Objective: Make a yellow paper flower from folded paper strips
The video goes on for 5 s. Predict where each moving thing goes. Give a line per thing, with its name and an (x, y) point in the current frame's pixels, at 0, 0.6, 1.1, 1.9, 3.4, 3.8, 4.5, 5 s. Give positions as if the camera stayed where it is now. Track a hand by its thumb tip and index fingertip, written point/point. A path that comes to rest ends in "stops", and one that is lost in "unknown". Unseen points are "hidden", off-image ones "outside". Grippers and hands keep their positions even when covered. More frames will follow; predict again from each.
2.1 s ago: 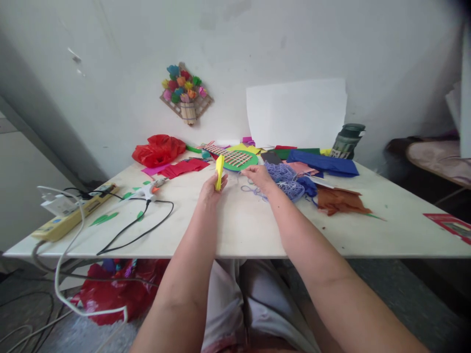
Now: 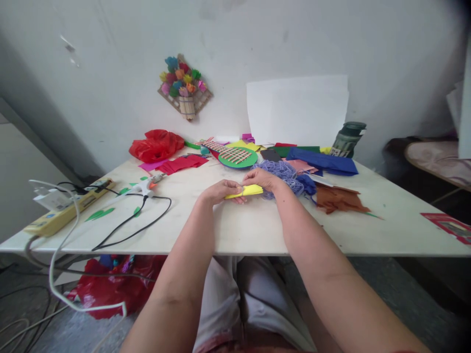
folded yellow paper strip: (248, 191) (237, 173) (236, 171) (236, 171) (249, 186) (241, 171) (232, 165) (238, 164)
purple yarn strand: (242, 183) (245, 185) (244, 186) (244, 185) (242, 185) (244, 190) (241, 172) (242, 186)
left hand: (243, 192)/(243, 193) (236, 176)/(234, 178) (235, 174)/(233, 178) (234, 175)/(234, 178) (245, 188)/(243, 192) (238, 176)/(239, 180) (232, 169)/(230, 172) (236, 169)/(235, 172)
right hand: (243, 185)/(244, 186) (239, 175)/(241, 178) (233, 175)/(235, 178) (235, 175)/(235, 178) (242, 180)/(243, 182) (241, 176)/(243, 179) (252, 156)/(253, 168) (254, 155)/(255, 167)

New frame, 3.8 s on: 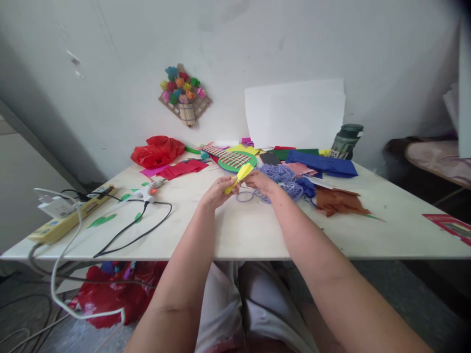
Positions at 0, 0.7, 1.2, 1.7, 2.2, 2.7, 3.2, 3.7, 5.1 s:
folded yellow paper strip: (241, 176) (231, 170) (237, 169) (231, 169) (235, 170) (236, 172) (236, 173) (233, 175) (229, 171)
purple yarn strand: (244, 194) (240, 176) (242, 190) (239, 174) (243, 193) (244, 194) (244, 193) (244, 193) (244, 177)
left hand: (238, 181)/(239, 184) (231, 174)/(230, 177) (235, 173)/(234, 176) (229, 173)/(229, 172) (234, 177)/(234, 177) (235, 179)/(236, 177) (235, 180)/(235, 179) (232, 181)/(232, 179) (229, 178)/(230, 173)
right hand: (240, 181)/(242, 183) (251, 161)/(252, 172) (253, 159)/(254, 171) (244, 163)/(249, 172) (235, 176)/(238, 177) (235, 178)/(239, 178) (235, 177)/(241, 177) (240, 170)/(242, 176) (244, 172)/(241, 171)

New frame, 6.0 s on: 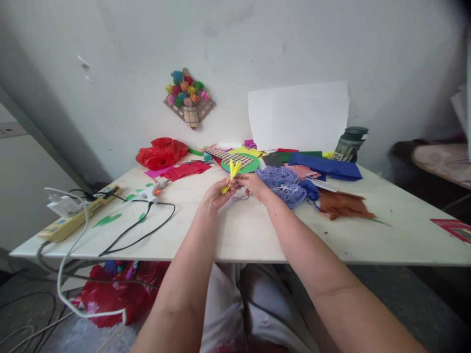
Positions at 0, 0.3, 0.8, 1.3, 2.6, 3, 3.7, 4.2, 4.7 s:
folded yellow paper strip: (233, 174) (232, 173) (239, 170) (244, 170) (240, 185) (240, 190) (238, 193) stops
purple yarn strand: (241, 196) (242, 195) (243, 184) (249, 185) (248, 194) (248, 196) (245, 190) (240, 188) (243, 194)
left hand: (230, 183)/(231, 176) (231, 183)/(231, 176) (235, 181)/(235, 175) (241, 179)/(241, 172) (240, 186)/(239, 183) (241, 189)/(239, 187) (238, 189)/(235, 182) stops
right hand: (235, 180)/(234, 182) (241, 177)/(245, 182) (255, 163)/(256, 170) (255, 158)/(260, 174) (239, 180)/(244, 180) (236, 183)/(241, 184) (241, 180)/(240, 181) (240, 190)/(238, 189) (238, 186)/(239, 187)

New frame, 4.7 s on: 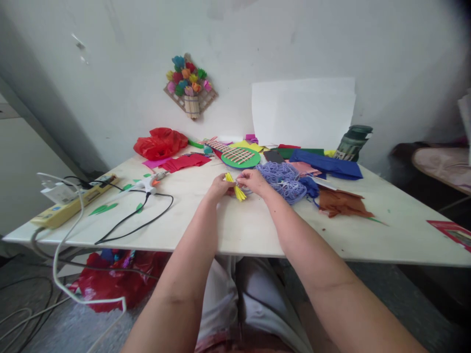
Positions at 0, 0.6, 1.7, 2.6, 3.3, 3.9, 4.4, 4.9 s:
folded yellow paper strip: (237, 188) (233, 190) (235, 192) (230, 180) (234, 189) (236, 186) (237, 191) (239, 188)
purple yarn strand: (243, 188) (241, 191) (245, 189) (243, 190) (244, 179) (236, 179) (235, 179) (233, 176)
left hand: (237, 184)/(234, 174) (238, 180)/(241, 178) (244, 185)/(248, 184) (231, 176)/(231, 179) (234, 179)/(232, 182) (233, 175)/(233, 182) (234, 175)/(233, 182) (230, 171)/(233, 174)
right hand: (238, 180)/(238, 181) (239, 177)/(239, 177) (240, 178)/(242, 177) (267, 163)/(265, 163) (253, 166)/(251, 172) (233, 180)/(233, 180) (232, 182)/(232, 184) (234, 177)/(235, 178)

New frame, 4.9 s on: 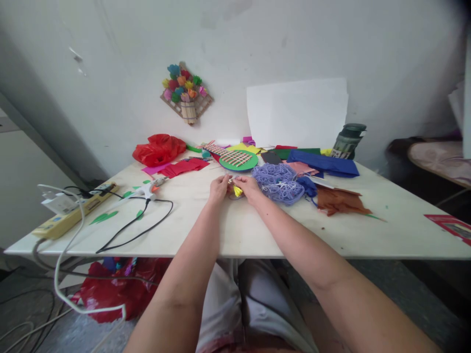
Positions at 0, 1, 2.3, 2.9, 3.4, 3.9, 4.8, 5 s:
left hand: (228, 174)/(232, 177) (231, 173)/(233, 175) (235, 184)/(234, 188) (233, 183)/(232, 186) (231, 185)/(231, 174) (237, 186)/(237, 185) stops

